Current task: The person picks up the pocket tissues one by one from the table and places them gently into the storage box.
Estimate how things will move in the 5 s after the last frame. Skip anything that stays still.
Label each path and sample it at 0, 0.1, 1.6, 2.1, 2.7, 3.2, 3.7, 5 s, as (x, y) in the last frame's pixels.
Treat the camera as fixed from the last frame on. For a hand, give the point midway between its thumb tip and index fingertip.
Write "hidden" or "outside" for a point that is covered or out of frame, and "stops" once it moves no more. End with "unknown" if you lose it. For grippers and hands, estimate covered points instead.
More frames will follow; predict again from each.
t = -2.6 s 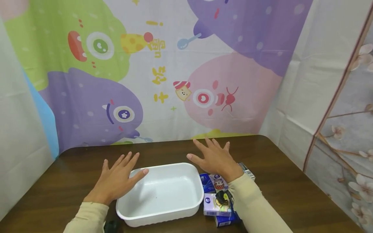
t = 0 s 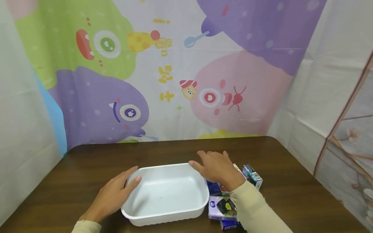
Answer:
right hand: (192, 155) (192, 155) (193, 158) (194, 159) (193, 161) (195, 163) (196, 164) (204, 164)

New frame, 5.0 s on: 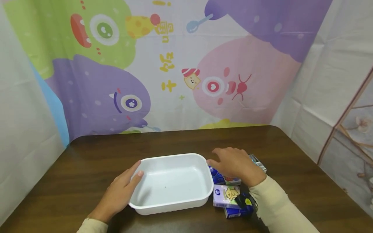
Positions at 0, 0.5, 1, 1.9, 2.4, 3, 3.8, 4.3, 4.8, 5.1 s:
right hand: (208, 155) (212, 155) (214, 155) (216, 157) (217, 157) (217, 157) (221, 156) (222, 157) stops

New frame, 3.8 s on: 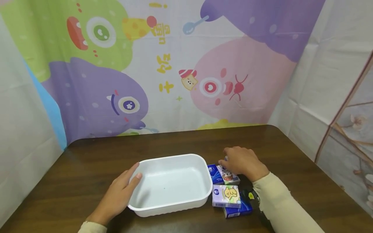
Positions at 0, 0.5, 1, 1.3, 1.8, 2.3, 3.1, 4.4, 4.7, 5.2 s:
right hand: (219, 156) (220, 157) (222, 157) (223, 158) (225, 158) (225, 158) (227, 159) (227, 157) stops

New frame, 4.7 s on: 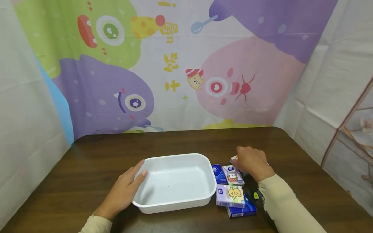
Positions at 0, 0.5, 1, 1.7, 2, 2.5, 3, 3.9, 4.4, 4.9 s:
purple tissue pack with yellow cartoon: (234, 161) (234, 160) (233, 158) (231, 155) (230, 152) (228, 148) (226, 148) (218, 151) (214, 152) (211, 152)
right hand: (232, 157) (232, 156) (230, 154) (228, 151) (227, 149) (225, 145) (223, 143) (213, 144) (210, 144) (207, 144)

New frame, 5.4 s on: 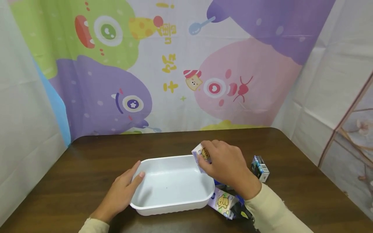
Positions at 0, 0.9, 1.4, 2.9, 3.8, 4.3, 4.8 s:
purple tissue pack with yellow cartoon: (201, 157) (183, 173) (176, 182) (175, 190) stops
purple tissue pack with yellow cartoon: (222, 202) (217, 206) hidden (217, 209) stops
right hand: (198, 149) (179, 162) (173, 171) (176, 179) (176, 175) stops

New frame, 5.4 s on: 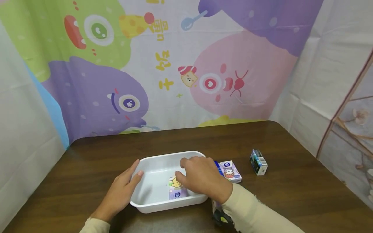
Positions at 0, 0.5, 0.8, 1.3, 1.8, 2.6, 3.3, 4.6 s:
right hand: (178, 167) (179, 167) (179, 167) (180, 167) (180, 167) (182, 168) (185, 164) (191, 159)

